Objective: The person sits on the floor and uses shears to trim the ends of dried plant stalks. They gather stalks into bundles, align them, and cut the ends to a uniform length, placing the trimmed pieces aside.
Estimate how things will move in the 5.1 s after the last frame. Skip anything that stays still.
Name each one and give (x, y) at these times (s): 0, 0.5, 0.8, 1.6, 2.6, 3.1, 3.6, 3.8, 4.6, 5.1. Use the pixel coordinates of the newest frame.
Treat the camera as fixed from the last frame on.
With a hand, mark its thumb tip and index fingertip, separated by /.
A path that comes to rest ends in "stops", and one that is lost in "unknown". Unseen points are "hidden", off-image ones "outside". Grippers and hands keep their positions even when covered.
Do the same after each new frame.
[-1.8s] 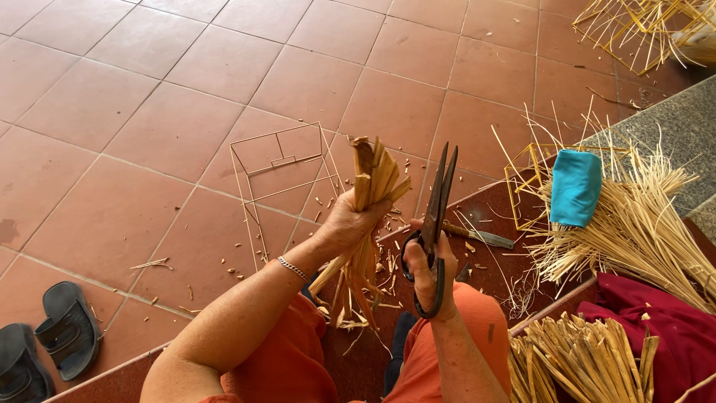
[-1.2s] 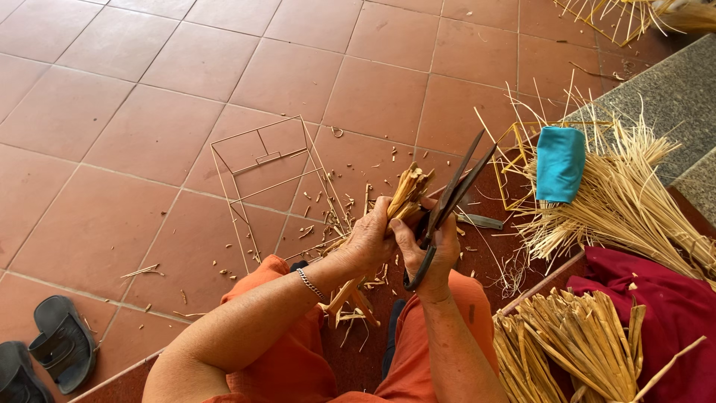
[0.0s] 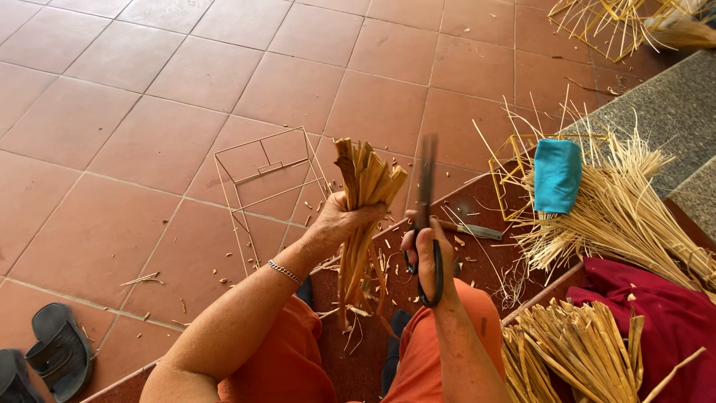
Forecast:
large black-handled shears: (424, 224) (400, 230) (400, 230) (405, 230) (454, 222) (438, 221) (401, 227) (406, 228) (458, 224) (462, 221)
loose bundle of dried stalks: (359, 224) (350, 225) (351, 225) (356, 234) (383, 242) (361, 231) (347, 228) (352, 230) (388, 240) (387, 238)
left hand: (380, 207)/(381, 211) (369, 202)/(370, 206) (373, 203)/(372, 205) (379, 215)/(382, 218) (399, 244)/(404, 219) (383, 208)/(384, 206) (369, 205)/(368, 206) (374, 205)/(374, 213) (399, 245)/(397, 217) (406, 239)/(412, 228)
right hand: (428, 229)/(409, 215) (402, 241)/(391, 222) (405, 242)/(387, 228) (412, 238)/(394, 242) (417, 223)/(433, 209) (428, 228)/(421, 211) (407, 238)/(389, 227) (415, 236)/(392, 238) (413, 226)/(436, 208) (422, 227)/(438, 209)

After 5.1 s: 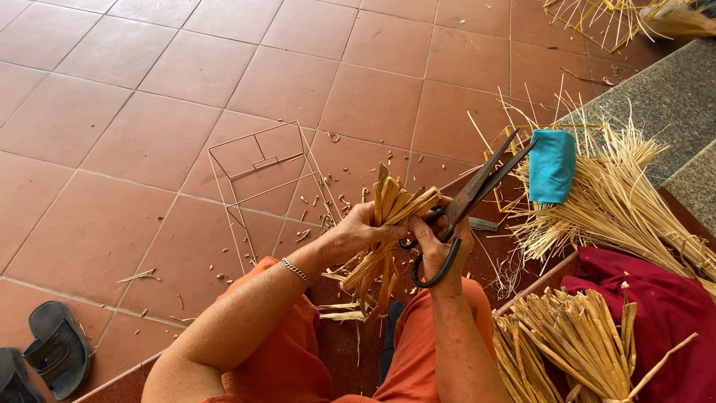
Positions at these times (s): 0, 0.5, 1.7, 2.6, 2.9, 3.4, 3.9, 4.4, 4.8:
large black-handled shears: (456, 210) (407, 219) (430, 209) (429, 222) (416, 232) (365, 270) (371, 254) (355, 268) (354, 265)
loose bundle of dried stalks: (383, 229) (353, 218) (338, 205) (254, 214) (237, 215) (172, 231) (157, 247) (149, 251) (155, 248)
left hand: (401, 229)/(408, 219) (370, 200)/(372, 199) (351, 179)/(351, 184) (230, 163)/(231, 178) (204, 168)/(202, 179) (102, 194)/(120, 201) (64, 219)/(95, 230) (46, 227)/(77, 233) (59, 222)/(87, 230)
right hand: (417, 218)/(433, 199) (410, 228)/(397, 208) (431, 216)/(411, 214) (409, 233)/(417, 227) (401, 245)/(403, 242) (366, 261)/(359, 283) (376, 256)/(361, 267) (364, 261)/(347, 276) (363, 259)/(348, 272)

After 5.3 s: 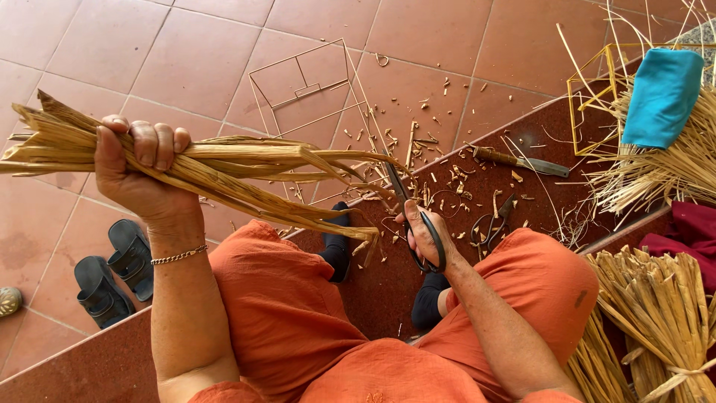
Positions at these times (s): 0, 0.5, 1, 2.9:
large black-handled shears: (406, 207) (410, 197) (408, 205) (407, 227)
right hand: (412, 203)/(400, 222) (425, 199)/(397, 201) (424, 201)/(397, 211) (400, 245)/(410, 231)

